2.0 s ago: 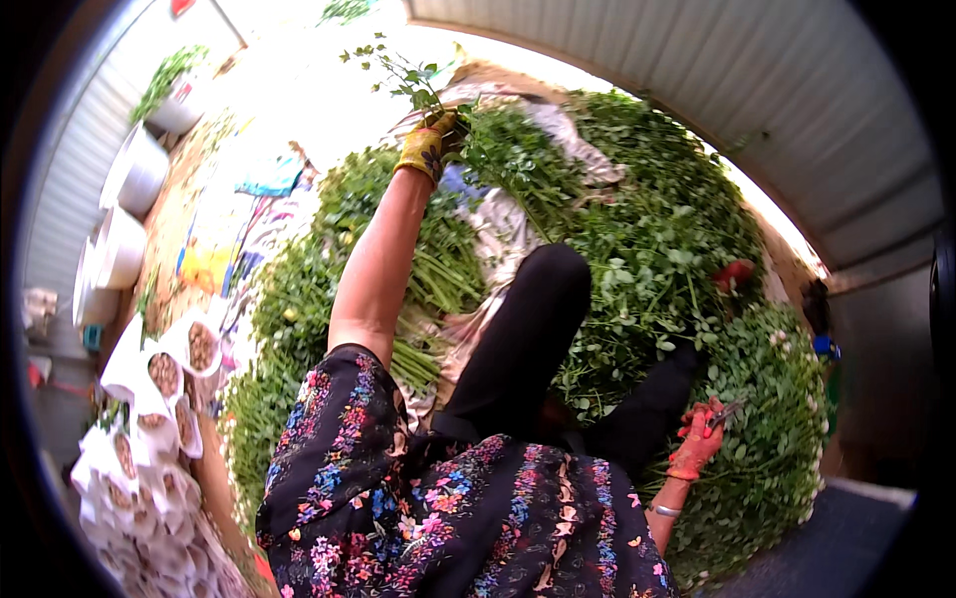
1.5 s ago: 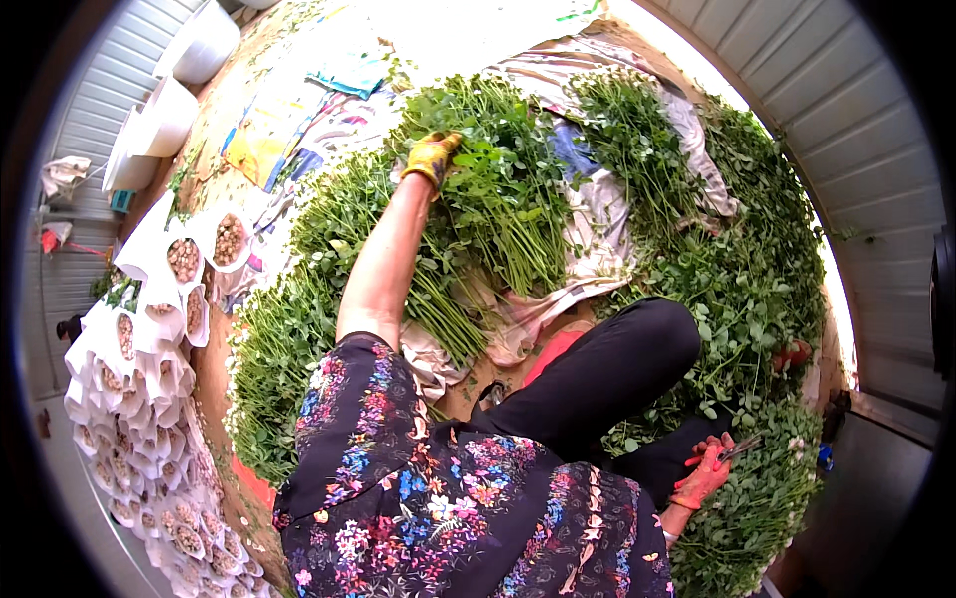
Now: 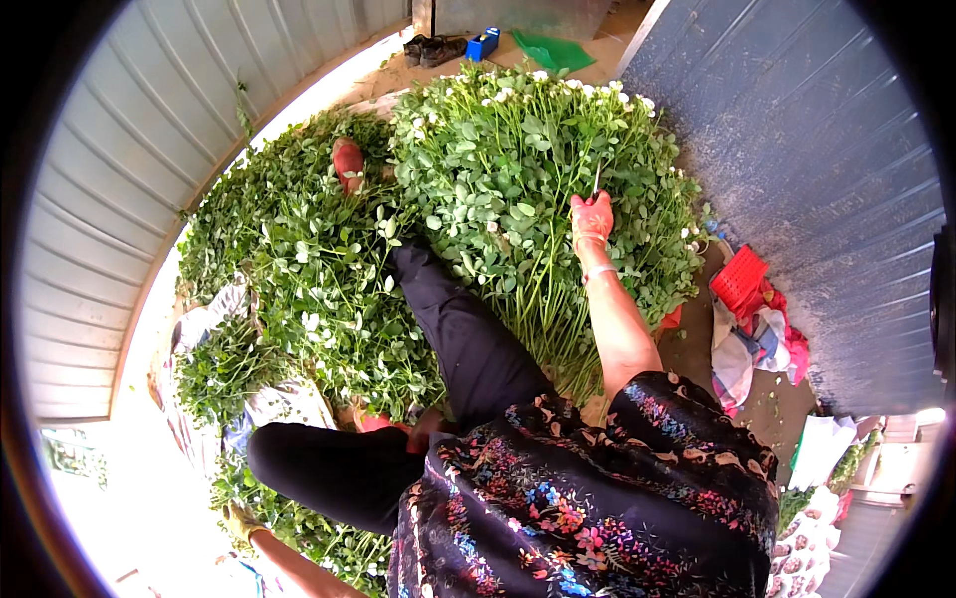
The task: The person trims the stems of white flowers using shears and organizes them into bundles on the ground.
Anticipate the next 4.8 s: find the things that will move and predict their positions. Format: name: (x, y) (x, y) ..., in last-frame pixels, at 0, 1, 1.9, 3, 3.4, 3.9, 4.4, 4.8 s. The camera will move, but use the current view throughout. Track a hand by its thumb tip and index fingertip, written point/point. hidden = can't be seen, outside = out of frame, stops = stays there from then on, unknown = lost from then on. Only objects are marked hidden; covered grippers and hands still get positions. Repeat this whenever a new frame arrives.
red-handled shears: (595, 196) (679, 207) (658, 220) (598, 163) (572, 168) (607, 164) (536, 238) (450, 380)
white spray rose stem: hidden (631, 207) (596, 202) (550, 176) (522, 174) (374, 157) (241, 274) (266, 323)
pale pink spray rose stem: hidden (652, 218) (629, 209) (631, 195) (630, 196) (605, 182) hidden hidden
left hand: (230, 498)/(227, 498) (575, 251)/(588, 226) (607, 210)/(581, 172) (544, 164)/(517, 146) (498, 153)/(507, 152) (370, 157)/(359, 128) (252, 281)/(236, 267) (273, 327)/(258, 319)
right hand: (574, 198)/(589, 196) (654, 209)/(668, 187) (625, 236)/(645, 188) (613, 178)/(596, 126) (594, 175)/(574, 132) (602, 179)/(605, 146) (526, 254)/(517, 251) (455, 388)/(439, 396)

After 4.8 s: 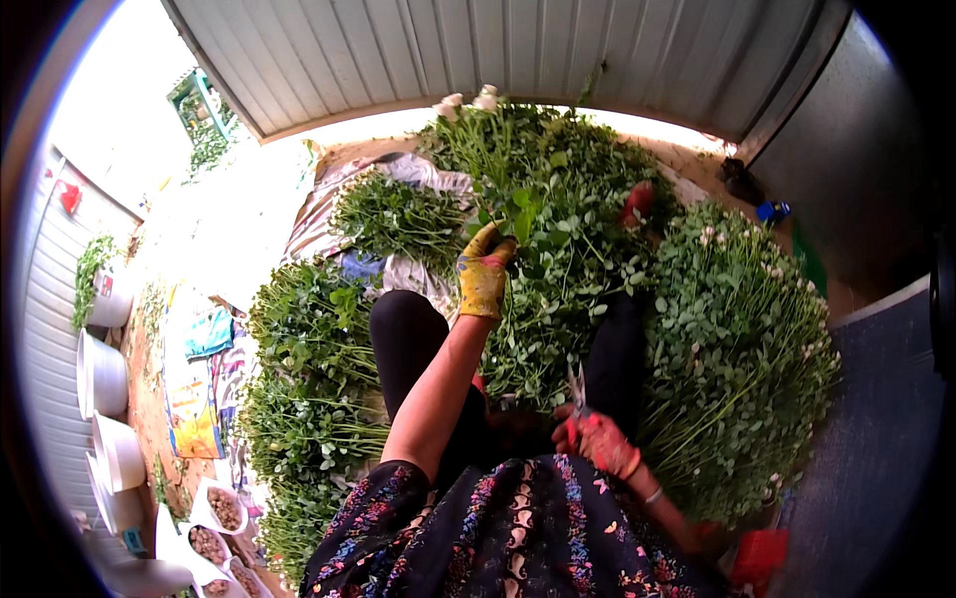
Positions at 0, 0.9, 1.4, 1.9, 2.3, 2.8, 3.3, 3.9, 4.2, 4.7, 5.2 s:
red-handled shears: (581, 411) (545, 329) (570, 337) (569, 324) (565, 314) (559, 313) (558, 308) (564, 308) (556, 305) (568, 319) (557, 306)
white spray rose stem: (509, 232) (520, 259) (523, 269) (530, 283) (535, 284) (538, 282) (537, 281) (539, 283) (540, 284) (530, 281) (523, 285)
left hand: (513, 241)/(506, 222) (523, 266)/(516, 254) (531, 283)/(526, 269) (536, 303)/(536, 287) (538, 308)/(536, 293) (538, 310)/(534, 292) (536, 309)/(534, 290) (537, 307)/(538, 290) (537, 311)/(536, 291) (530, 300)/(530, 288) (522, 304)/(526, 290)
right hand: (582, 419)/(558, 412) (556, 332)/(519, 335) (576, 343)/(544, 345) (582, 336)/(536, 337) (570, 325)/(533, 329) (562, 325)/(529, 333) (564, 317)/(529, 325) (571, 318)/(534, 326) (562, 318)/(530, 327) (576, 336)/(535, 337) (562, 317)/(529, 323)

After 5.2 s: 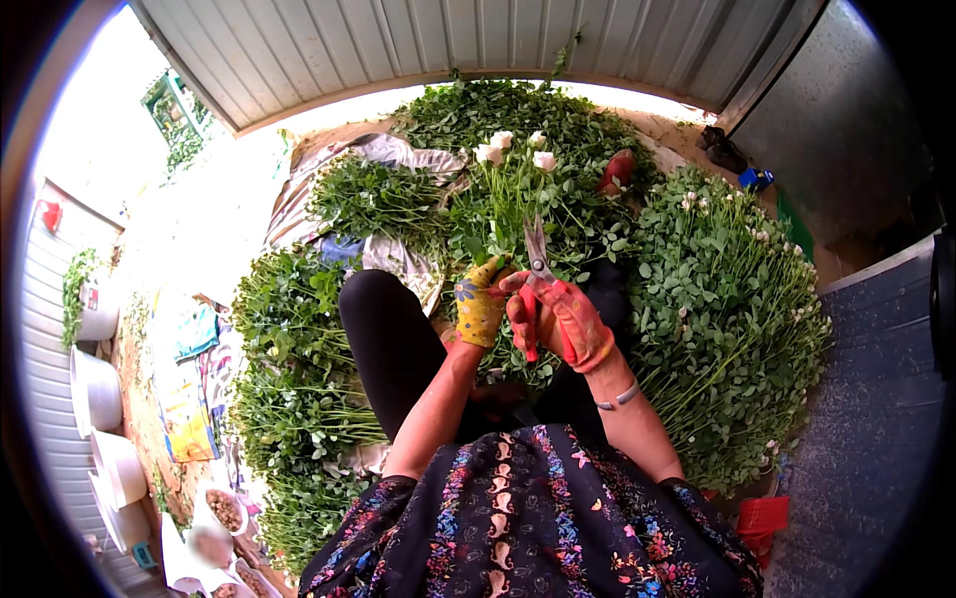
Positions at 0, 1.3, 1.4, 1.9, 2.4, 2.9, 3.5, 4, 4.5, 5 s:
red-handled shears: (539, 269) (559, 279) (548, 273) (536, 259) (545, 289) (540, 284) (529, 296) (546, 297) (561, 290) (574, 285)
white spray rose stem: (505, 254) (505, 255) (503, 254) (500, 258) (490, 275) (492, 279) (490, 281) (498, 282) (504, 287) (505, 287)
left hand: (505, 274)/(508, 258) (507, 272)/(512, 262) (504, 275)/(509, 261) (500, 285)/(508, 279) (497, 296)/(500, 299) (497, 302)/(519, 305) (493, 302)/(497, 309) (501, 304)/(515, 310) (511, 302)/(515, 321) (512, 304)/(517, 324)
right hand: (544, 279)/(511, 288) (572, 292)/(523, 301) (565, 284)/(516, 297) (547, 264)/(509, 281) (560, 303)/(512, 316) (556, 288)/(507, 309) (544, 305)/(496, 327) (544, 317)/(513, 323) (553, 305)/(553, 288) (571, 303)/(566, 291)

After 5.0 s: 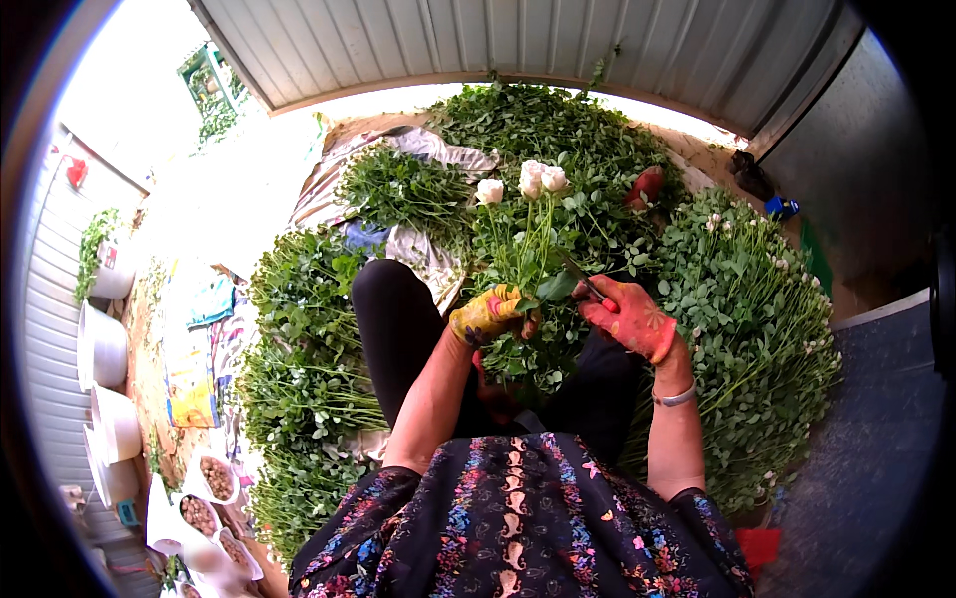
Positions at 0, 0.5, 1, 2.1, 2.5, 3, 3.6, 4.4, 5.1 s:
red-handled shears: (592, 292) (596, 294) (588, 280) (623, 290) (611, 301) (583, 294) (603, 278) (757, 406) (736, 423)
white spray rose stem: (524, 287) (537, 291) (535, 284) (384, 180) (293, 262) (321, 287) hidden hidden hidden
pale pink spray rose stem: hidden hidden hidden hidden hidden hidden hidden (735, 391) (757, 384)
left hand: (529, 304)/(532, 325) (535, 305)/(537, 326) (533, 300)/(537, 320) (381, 169)/(372, 160) (286, 250)/(275, 249) (315, 276)/(302, 274) (328, 288)/(306, 278) (398, 228)/(388, 199) (686, 358)/(692, 351)
right hand: (587, 309)/(584, 297) (591, 311)/(592, 304) (586, 293)/(588, 271) (604, 301)/(603, 293) (594, 306)/(593, 302) (567, 306)/(568, 298) (589, 283)/(589, 279) (742, 394)/(749, 396) (723, 407)/(738, 405)

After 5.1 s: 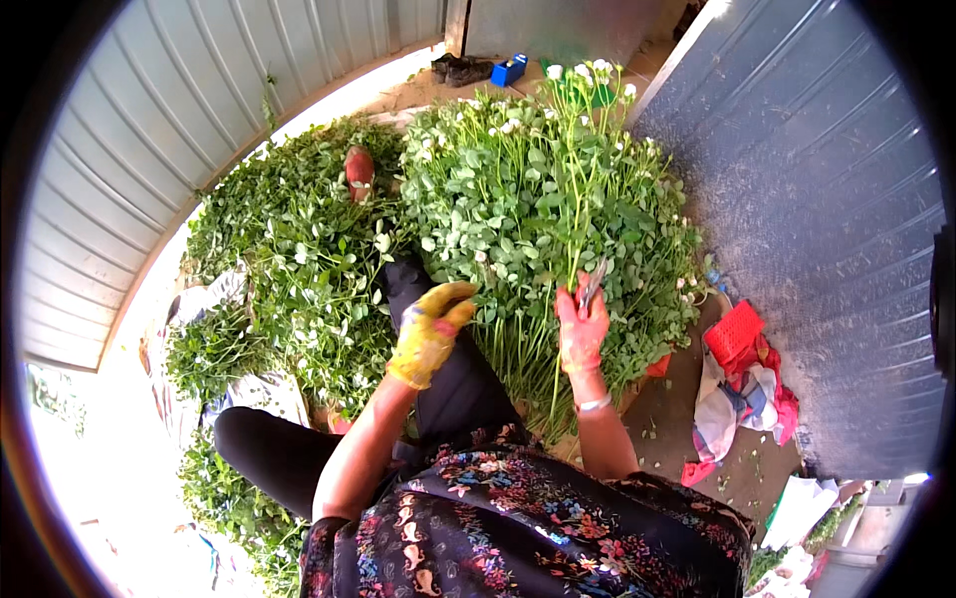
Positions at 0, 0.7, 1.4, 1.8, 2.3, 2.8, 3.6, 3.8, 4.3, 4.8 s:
red-handled shears: (587, 295) (475, 307) (420, 268) (332, 313) (258, 337) (246, 344) (297, 361) (299, 370) (319, 395) (323, 403)
pale pink spray rose stem: (575, 247) (410, 264) (210, 256) (260, 292) (281, 315) (290, 317) (294, 330) (289, 328) (266, 343) (264, 351)
left hand: (470, 303)/(472, 290) (400, 256)/(423, 248) (217, 258)/(210, 245) (271, 316)/(259, 300) (284, 350)/(274, 358) (293, 350)/(285, 349) (307, 348)/(294, 337) (299, 346)/(288, 337) (271, 350)/(268, 344) (267, 354)/(266, 349)
right hand: (560, 294)/(574, 278) (470, 333)/(440, 312) (402, 270)/(392, 269) (330, 328)/(316, 331) (264, 344)/(258, 364) (254, 344)/(245, 371) (305, 370)/(292, 395) (310, 370)/(297, 398) (327, 399)/(318, 420) (332, 405)/(327, 423)

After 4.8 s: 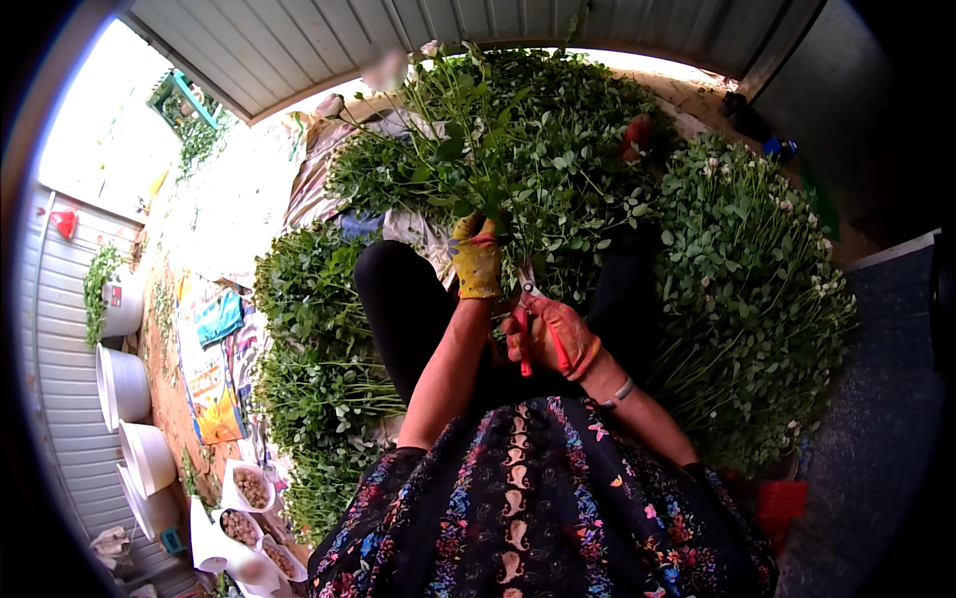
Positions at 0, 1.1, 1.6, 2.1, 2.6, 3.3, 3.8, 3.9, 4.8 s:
red-handled shears: (527, 290) (539, 250) (504, 199) (516, 212) (524, 223) (528, 212) (515, 198) (551, 197) (534, 211)
pale pink spray rose stem: (490, 206) (492, 215) (488, 209) (493, 216) (499, 225) (500, 231) (490, 239) (507, 231) (514, 222)
left hand: (492, 211)/(491, 206) (498, 236)/(504, 225) (468, 237)/(475, 224) (486, 254)/(497, 236) (499, 258)/(504, 240) (496, 257)/(504, 246) (500, 256)/(510, 250) (513, 255)/(520, 249) (503, 245)/(518, 231)
right hand: (534, 298)/(515, 308) (559, 258)/(504, 278) (523, 197)/(468, 223) (530, 213)/(488, 237) (537, 220)/(493, 241) (537, 212)/(487, 232) (535, 196)/(493, 215) (553, 200)/(510, 215) (538, 219)/(496, 235)

